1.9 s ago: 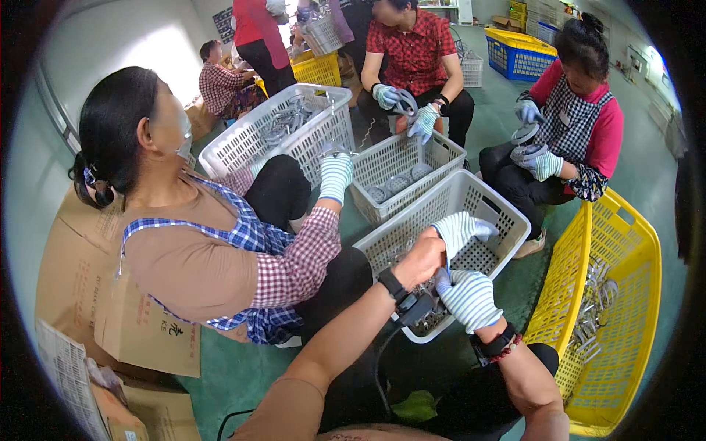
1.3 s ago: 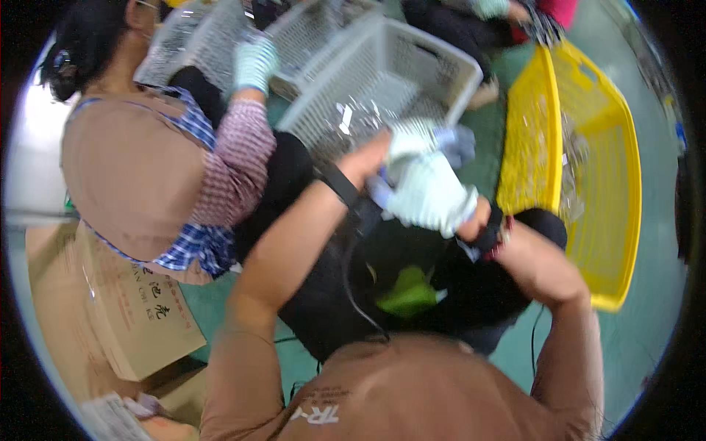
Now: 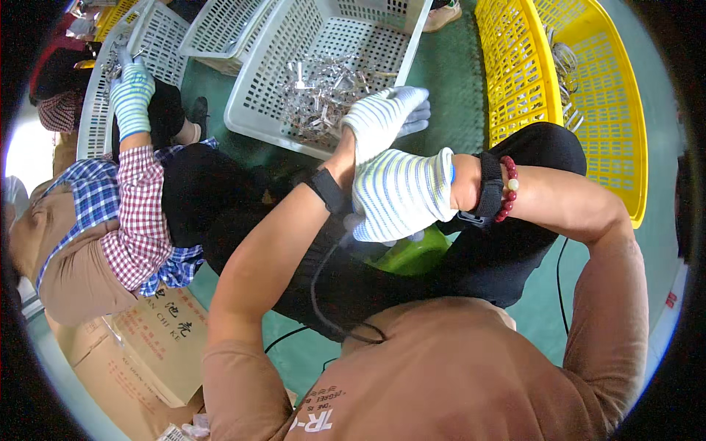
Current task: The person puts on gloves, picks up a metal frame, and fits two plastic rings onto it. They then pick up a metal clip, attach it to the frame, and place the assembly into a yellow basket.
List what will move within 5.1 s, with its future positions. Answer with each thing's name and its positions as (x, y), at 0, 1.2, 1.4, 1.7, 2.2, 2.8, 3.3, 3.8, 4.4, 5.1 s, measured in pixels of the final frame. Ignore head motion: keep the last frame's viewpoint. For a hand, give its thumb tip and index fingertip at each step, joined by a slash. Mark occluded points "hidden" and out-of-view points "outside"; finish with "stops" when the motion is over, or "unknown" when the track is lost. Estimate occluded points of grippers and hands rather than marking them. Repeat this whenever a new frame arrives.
left hand: (418, 101)/(423, 88) (322, 59)/(297, 29) (334, 72)/(317, 43) (320, 71)/(311, 52) (366, 97)/(353, 71) (211, 35)/(257, 5) (189, 21)/outside (85, 76)/(139, 118) (167, 68)/(209, 55) (324, 79)/(300, 67)
right hand: (362, 235)/(380, 220) (320, 80)/(339, 60) (320, 119)/(334, 88) (337, 128)/(343, 115) (353, 143)/(350, 133) (304, 100)/(300, 92) (271, 131)/(276, 127) (330, 162)/(319, 146) (334, 97)/(339, 93) (310, 17)/(314, 23)

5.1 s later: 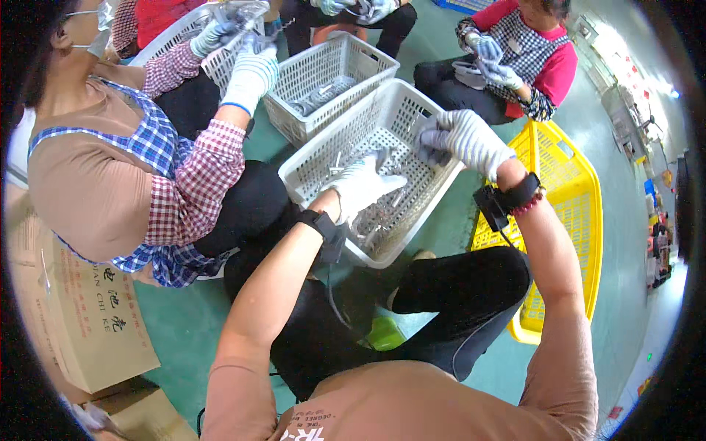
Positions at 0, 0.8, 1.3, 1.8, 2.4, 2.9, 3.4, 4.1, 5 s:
three-pronged metal frame: hidden hidden hidden hidden hidden hidden (429, 192) (374, 244) (356, 254)
bunch of grey plastic rings: hidden hidden hidden (307, 126) (306, 91) (363, 30) (597, 208) (409, 369) (406, 365)
left hand: (402, 181)/(380, 160) (343, 205)/(334, 212) (358, 222)/(355, 216) (367, 222)/(363, 215) (369, 217)/(364, 213) (367, 190)/(363, 189) (399, 171)/(422, 165) (377, 234)/(395, 221) (386, 265)/(385, 261)
right hand: (423, 137)/(421, 141) (344, 85)/(343, 73) (301, 114)/(300, 110) (307, 130)/(306, 130) (308, 81)/(310, 74) (372, 32)/(371, 40) (543, 215)/(538, 171) (409, 356)/(407, 334) (481, 256)/(467, 253)

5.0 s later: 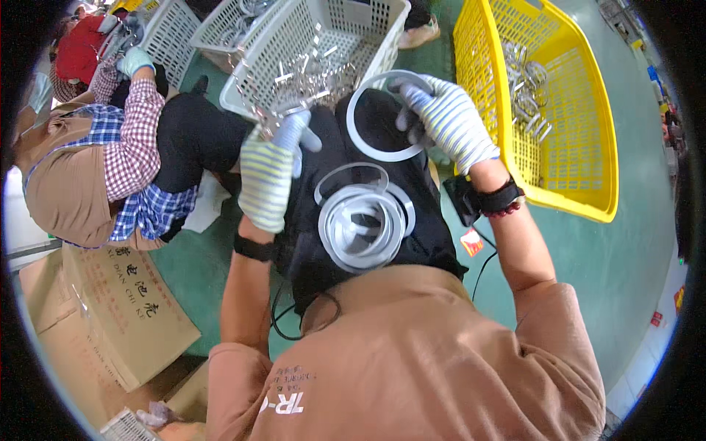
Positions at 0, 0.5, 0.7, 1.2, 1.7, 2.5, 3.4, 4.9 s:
three-pronged metal frame: (270, 119) (257, 121) (259, 100) (267, 110) (255, 120) (306, 132) (305, 98) (283, 113)
grey plastic ring: (392, 116) (354, 88) (335, 90) (323, 100) (362, 39) (338, 84) (303, 76) (283, 114)
left hand: (298, 119)/(305, 121) (289, 111)/(296, 104) (298, 91)/(305, 97) (294, 118)/(308, 102) (269, 114)/(264, 96) (279, 128)/(282, 121) (338, 110)/(349, 112) (305, 127)/(317, 140)
right hand: (402, 89)/(391, 94) (381, 64)/(364, 81) (357, 76)/(350, 77) (335, 110)/(336, 112) (396, 43)/(374, 54) (352, 139)/(362, 118) (323, 119)/(312, 18) (353, 177)/(354, 173)

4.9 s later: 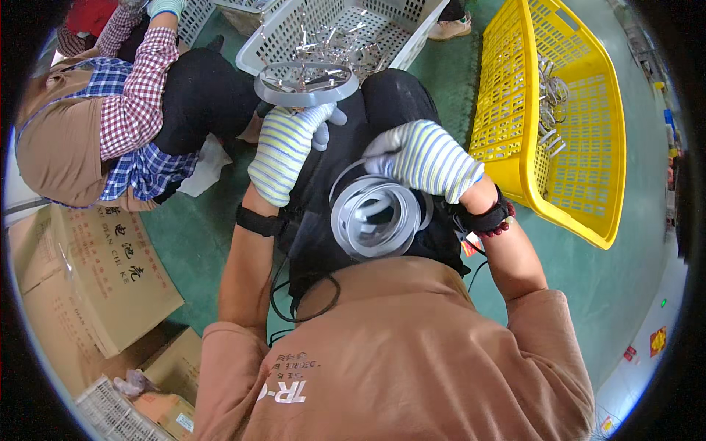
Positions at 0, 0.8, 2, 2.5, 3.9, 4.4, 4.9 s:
three-pronged metal frame: (307, 84) (339, 120) (338, 91) (345, 85) (333, 120) (335, 137) (294, 135)
grey plastic ring: (307, 85) (341, 116) (341, 86) (339, 93) (327, 122) (336, 130) (292, 126)
grey plastic ring: (370, 182) (387, 43) (372, 46) (350, 47) (342, 82) (339, 84) (287, 89)
left hand: (329, 102)/(338, 118) (326, 121)/(317, 118) (335, 106)/(331, 100) (364, 111)/(378, 111) (329, 138)/(361, 146) (313, 146)/(347, 179) (295, 141)/(328, 151)
right hand: (372, 163)/(372, 159) (424, 38)/(411, 51) (390, 96)/(389, 46) (398, 84)/(389, 21) (412, 109)/(400, 58) (385, 103)/(379, 65) (400, 203)/(400, 170)

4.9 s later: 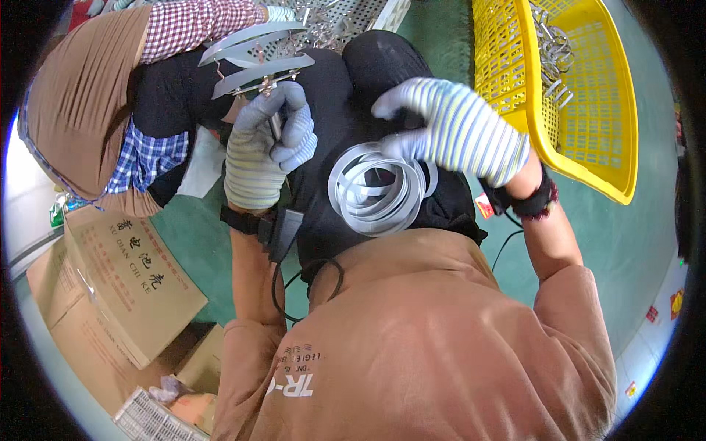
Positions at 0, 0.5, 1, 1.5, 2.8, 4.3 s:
three-pronged metal frame: (266, 85) (286, 75) (292, 39) (291, 42) (327, 53) (312, 19)
grey plastic ring: (263, 76) (284, 67) (291, 43) (292, 47) (317, 49) (342, 41)
grey plastic ring: (253, 42) (278, 37) (283, 13) (291, 12) (340, 24) (324, 10)
grey plastic ring: hidden (373, 160) (362, 82) (355, 81) outside outside
grey plastic ring: hidden hidden (351, 80) (327, 78) hidden hidden
left hand: (268, 93)/(302, 95) (299, 79)/(323, 90) (310, 47)/(337, 53) (312, 55)/(324, 54) (329, 64)/(332, 52) (348, 51)/(358, 75)
right hand: (392, 143)/(387, 109) (378, 123)/(380, 120) (381, 51)/(391, 46) (389, 37)/(385, 40) (383, 0)/outside (341, 57)/(327, 41)

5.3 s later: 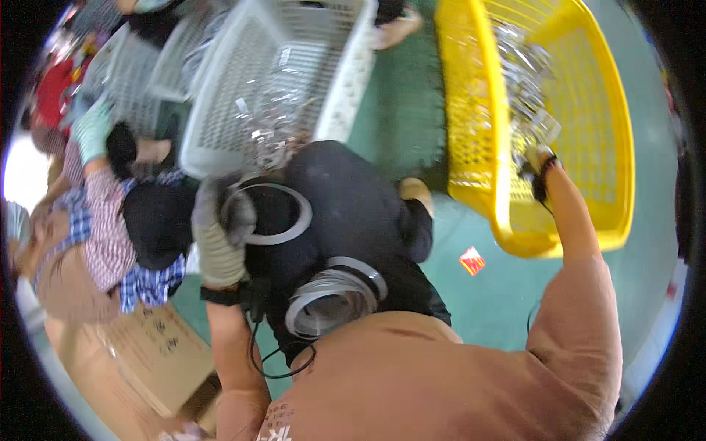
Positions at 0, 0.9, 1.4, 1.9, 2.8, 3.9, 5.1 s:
grey plastic ring: (270, 214) (293, 245) (328, 193) (327, 205) (352, 186) (263, 124) (218, 215)
three-pronged metal frame: hidden hidden hidden hidden (246, 99) (233, 191) (243, 189)
left hand: (204, 184)/(235, 173) (245, 212)/(284, 195) (228, 137)/(240, 131) (269, 117)/(273, 108) (230, 73)/(232, 72) (236, 204)/(225, 191) (246, 217)/(235, 195)
right hand: (527, 166)/(531, 163) (330, 245)/(317, 175) (339, 176)/(333, 171) (341, 181)/(334, 175) (366, 172)/(359, 169) (296, 118)/(281, 137) (231, 262)/(207, 214)

